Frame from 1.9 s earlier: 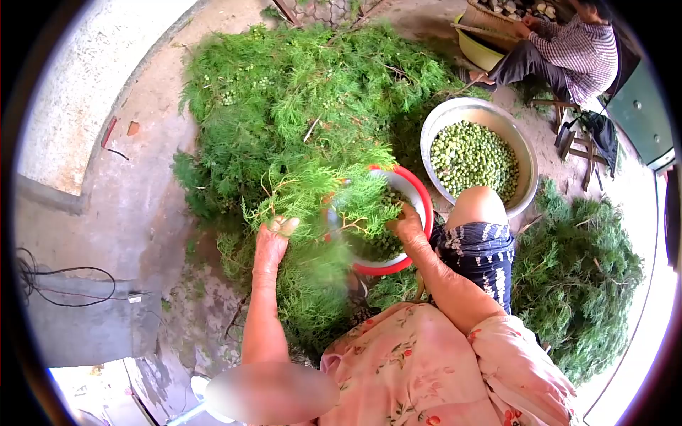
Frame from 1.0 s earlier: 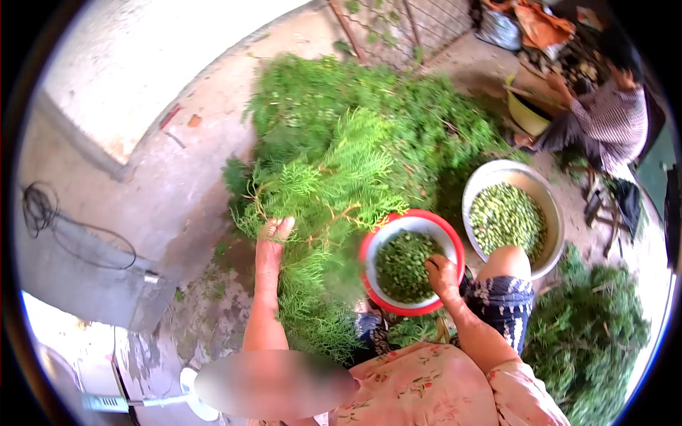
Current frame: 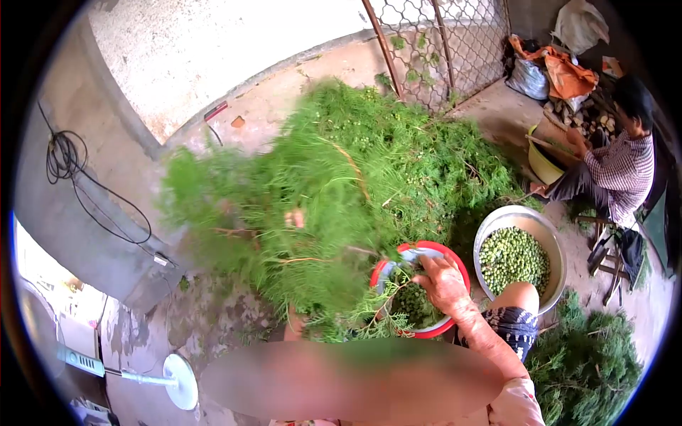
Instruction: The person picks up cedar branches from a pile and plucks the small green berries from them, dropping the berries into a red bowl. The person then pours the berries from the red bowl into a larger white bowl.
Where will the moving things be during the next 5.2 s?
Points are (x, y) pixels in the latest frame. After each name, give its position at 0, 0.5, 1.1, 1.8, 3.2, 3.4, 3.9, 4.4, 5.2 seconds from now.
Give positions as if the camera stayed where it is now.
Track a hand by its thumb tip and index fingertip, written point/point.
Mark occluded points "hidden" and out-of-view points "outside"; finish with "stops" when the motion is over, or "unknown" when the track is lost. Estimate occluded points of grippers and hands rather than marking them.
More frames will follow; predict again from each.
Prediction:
large cedar branch with thick brown stem: (296, 229) (349, 229) (437, 211) (567, 227) (594, 337) stops
left hand: (304, 275)/(308, 273) (337, 283)/(337, 280) (360, 243)/(359, 245) (377, 246)/(376, 248) (375, 248)/(373, 250) (375, 251)/(373, 253) (348, 252)/(349, 252) (306, 238)/(310, 238) (414, 236)/(415, 231)
right hand: (416, 280)/(420, 260) (448, 315)/(447, 302) (487, 305)/(491, 297) (568, 313)/(556, 315) (583, 369)/(582, 370) (575, 338)/(574, 336) (527, 283)/(527, 276) (486, 250)/(482, 243) (421, 208)/(420, 211)

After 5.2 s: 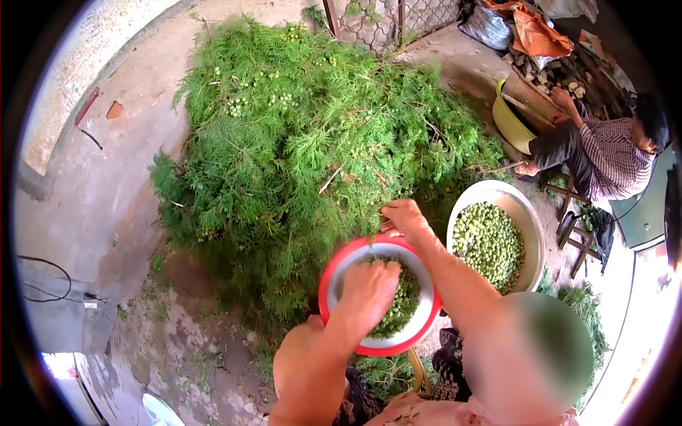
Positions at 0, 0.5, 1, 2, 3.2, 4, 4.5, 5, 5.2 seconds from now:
small cedar branch with green berries: (352, 158) (352, 158) (350, 146) (351, 156) (328, 197) (325, 202) (296, 193) (337, 192) (361, 185)
left hand: (385, 277)/(386, 269) (392, 254)/(385, 244) (388, 249)/(382, 235) (383, 233)/(374, 226) (371, 228)/(365, 219) (375, 244)/(368, 242) (322, 207)/(308, 207) (319, 210)/(326, 209) (347, 210)/(350, 213)
right hand: (383, 209)/(381, 213) (341, 182)/(340, 181) (342, 170)/(337, 176) (335, 199)/(342, 207) (274, 248)/(273, 236) (347, 220)/(352, 218) (350, 234)/(345, 229) (380, 220)/(373, 217) (392, 203)/(390, 203)

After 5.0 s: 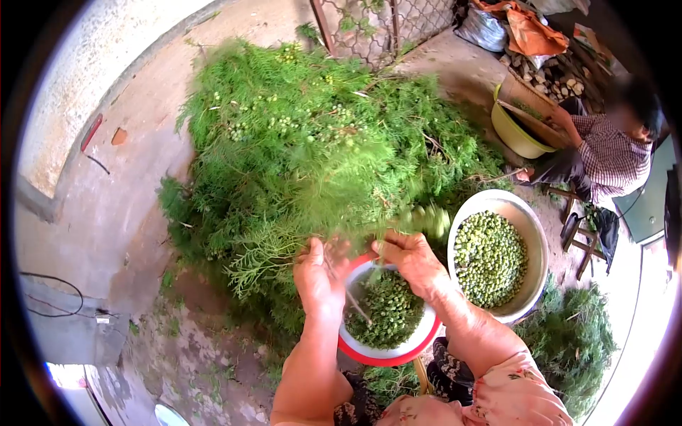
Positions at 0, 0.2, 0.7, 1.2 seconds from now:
small cedar branch with green berries: (336, 215) (363, 207) (364, 213) (363, 221)
left hand: (317, 238)/(324, 237) (343, 237)/(346, 240) (334, 235)/(308, 214) (361, 244)/(361, 244)
right hand: (374, 246)/(369, 242) (385, 229)/(384, 228) (371, 240)/(371, 244) (363, 251)/(359, 250)

